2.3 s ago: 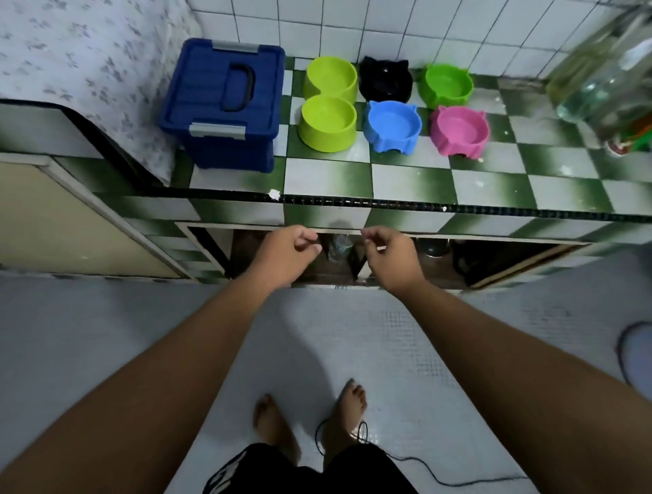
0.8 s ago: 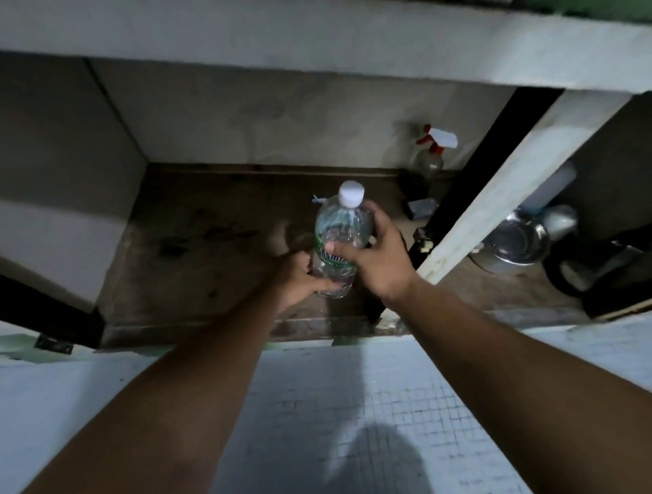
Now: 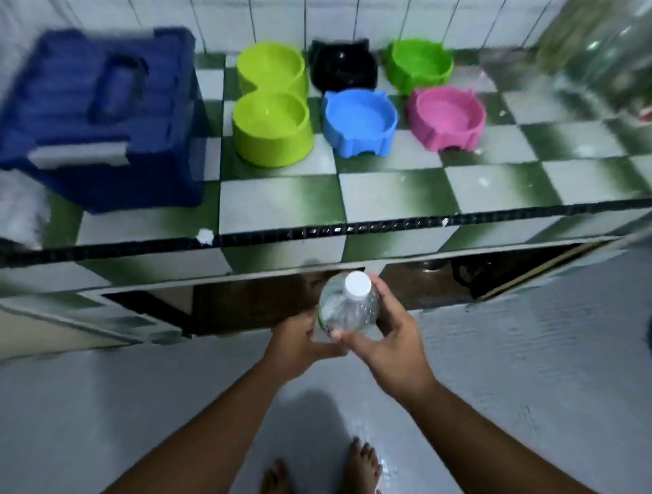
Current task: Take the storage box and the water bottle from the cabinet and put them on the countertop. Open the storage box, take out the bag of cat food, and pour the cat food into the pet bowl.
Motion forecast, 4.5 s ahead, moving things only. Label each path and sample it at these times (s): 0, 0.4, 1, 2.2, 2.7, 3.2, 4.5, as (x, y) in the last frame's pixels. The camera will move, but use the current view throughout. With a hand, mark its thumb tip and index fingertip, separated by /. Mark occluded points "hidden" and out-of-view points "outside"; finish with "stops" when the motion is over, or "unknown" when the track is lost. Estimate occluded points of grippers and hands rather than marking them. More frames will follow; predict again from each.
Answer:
clear water bottle with white cap and green label: (346, 306) (474, 249) outside outside outside outside hidden
left hand: (346, 349)/(338, 325) (455, 318)/(440, 270) outside outside/(634, 54) outside/(629, 7) (469, 28)/(451, 15) (32, 132)/(9, 145)
right hand: (333, 336)/(364, 280) (507, 260)/(560, 170) outside outside outside (515, 26)/(515, 30) outside

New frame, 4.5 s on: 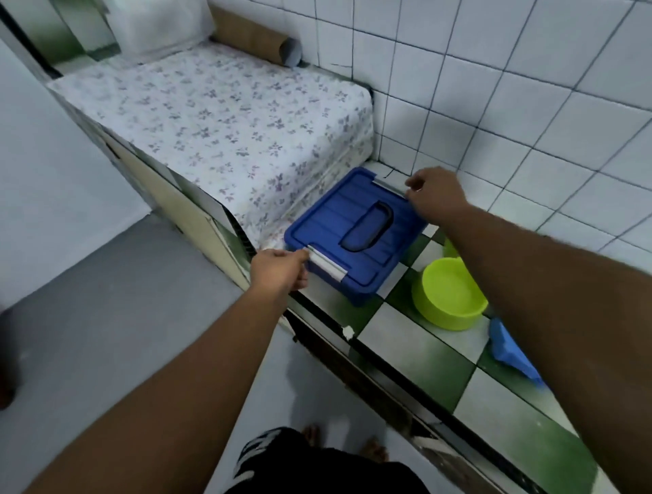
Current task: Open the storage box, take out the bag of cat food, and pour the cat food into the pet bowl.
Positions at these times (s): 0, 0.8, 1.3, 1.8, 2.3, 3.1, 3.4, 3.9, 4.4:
left hand: (308, 254)/(296, 260) (321, 248)/(313, 256) (312, 259)/(309, 260) (310, 265)/(312, 261) (305, 269)/(310, 261) (311, 259)/(315, 259) (311, 260)/(316, 256) (308, 256)/(311, 257) (296, 229)/(296, 236)
right hand: (406, 190)/(408, 185) (408, 194)/(403, 188) (399, 193)/(396, 180) (408, 195)/(404, 189) (397, 180)/(399, 188) (397, 180)/(400, 191) (396, 181)/(399, 194) (398, 182)/(402, 193) (414, 206)/(426, 215)

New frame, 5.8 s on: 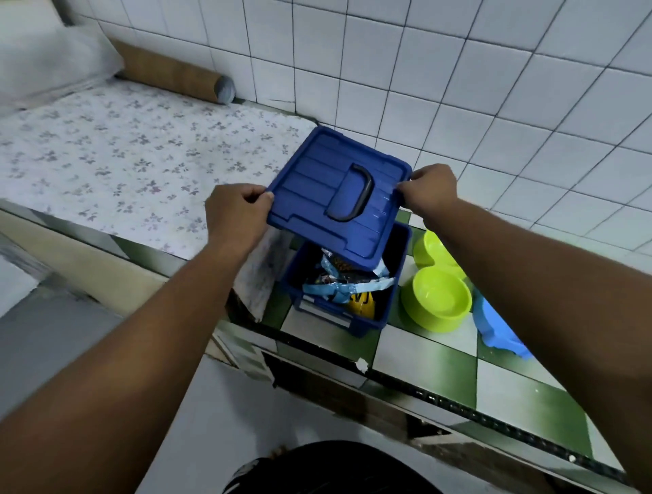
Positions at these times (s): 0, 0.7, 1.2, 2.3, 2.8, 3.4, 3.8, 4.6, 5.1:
blue storage box lid with black handle: (339, 195) (219, 178) (207, 173) (207, 173) (207, 173) (207, 173) (207, 173) (207, 173) hidden
blue cat food bag: (348, 275) (348, 275) (348, 275) (350, 264) (348, 254) (362, 212) (403, 167) (591, 219) (623, 241)
left hand: (268, 190)/(267, 191) (133, 178)/(133, 180) (152, 163)/(134, 157) (326, 252)/(331, 241) (330, 233)/(327, 236) (334, 175)/(331, 185) (361, 124)/(368, 129) (590, 262)/(556, 224) (612, 270)/(602, 257)
right hand: (399, 196)/(407, 200) (273, 161)/(275, 158) (276, 162)/(283, 163) (370, 294)/(376, 260) (380, 267)/(380, 265) (405, 200)/(408, 210) (475, 133)/(468, 137) outside outside

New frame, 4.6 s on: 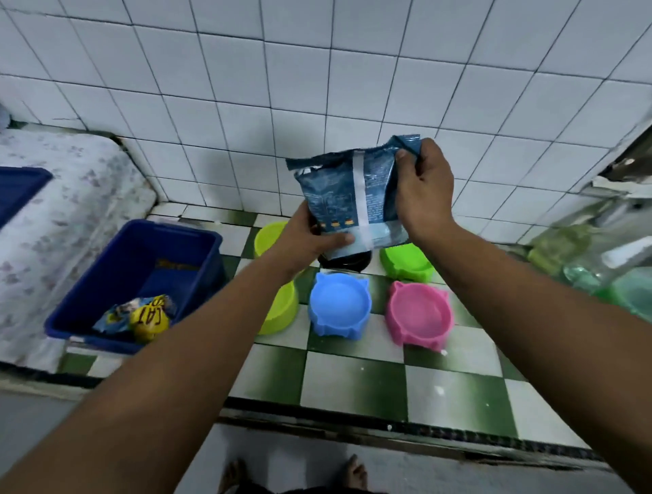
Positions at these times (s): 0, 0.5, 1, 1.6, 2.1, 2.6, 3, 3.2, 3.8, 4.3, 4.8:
blue cat food bag: (354, 199) (409, 208) (405, 219) (405, 224) (408, 225) (405, 224) (401, 222) (397, 220) (398, 219) (403, 218) (422, 210)
left hand: (351, 241)/(333, 208) (403, 241)/(398, 229) (408, 238)/(399, 241) (409, 252)/(404, 253) (412, 247)/(406, 252) (409, 249)/(407, 251) (407, 242)/(405, 246) (403, 240)/(401, 243) (404, 238)/(403, 242) (406, 240)/(401, 241) (419, 235)/(407, 232)
right hand: (406, 152)/(402, 165) (436, 161)/(439, 171) (416, 171)/(417, 178) (403, 179)/(406, 185) (401, 179)/(405, 185) (389, 190)/(404, 191) (383, 187)/(396, 189) (377, 187)/(387, 185) (380, 186)/(392, 186) (389, 183)/(403, 186) (414, 175)/(432, 180)

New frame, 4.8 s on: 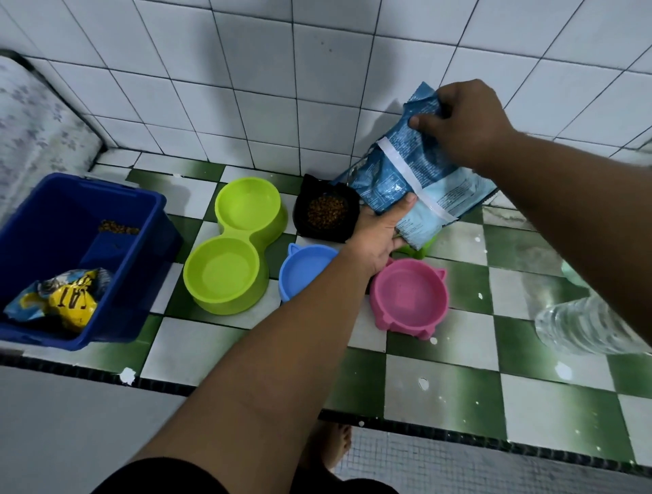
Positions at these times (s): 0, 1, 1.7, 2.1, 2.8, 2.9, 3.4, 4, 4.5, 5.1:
blue cat food bag: (418, 171) (486, 209) (484, 208) (484, 204) (509, 201) (507, 200) (447, 237) (384, 268) (378, 269) (379, 266)
left hand: (414, 202)/(401, 195) (484, 227)/(482, 236) (484, 226)/(481, 237) (483, 221)/(481, 235) (508, 231)/(484, 223) (503, 231)/(478, 220) (446, 270)/(431, 255) (394, 290)/(400, 291) (386, 287)/(391, 290) (384, 285)/(392, 292)
right hand: (412, 119)/(437, 128) (472, 155)/(492, 158) (469, 159)/(489, 162) (470, 155)/(491, 158) (521, 150)/(549, 161) (520, 148)/(556, 158) (438, 178)/(461, 186) (345, 219)/(372, 221) (341, 223)/(369, 230) (344, 219)/(370, 226)

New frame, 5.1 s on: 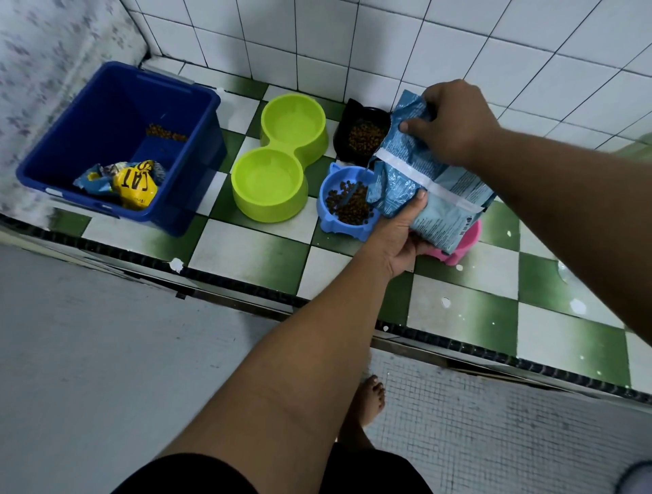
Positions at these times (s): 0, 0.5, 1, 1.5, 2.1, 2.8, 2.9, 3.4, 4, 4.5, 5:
blue cat food bag: (428, 176) (448, 174) (532, 179) (543, 220) (540, 215) (538, 213) (538, 214) (551, 217) (553, 228) (553, 228) (531, 210)
left hand: (426, 200)/(433, 208) (445, 198)/(429, 190) (523, 205)/(486, 193) (568, 240)/(530, 242) (538, 235)/(528, 239) (528, 235)/(524, 240) (528, 237)/(527, 242) (540, 239)/(513, 227) (529, 224)/(519, 215) (529, 229)/(516, 208) (482, 183)/(486, 176)
right hand: (402, 124)/(430, 127) (442, 118)/(452, 112) (552, 120)/(553, 114) (523, 170)/(548, 173) (519, 168)/(540, 170) (520, 166)/(536, 167) (520, 166)/(538, 168) (564, 165)/(577, 164) (618, 193)/(616, 187) (620, 211)/(629, 205) (596, 191)/(604, 182)

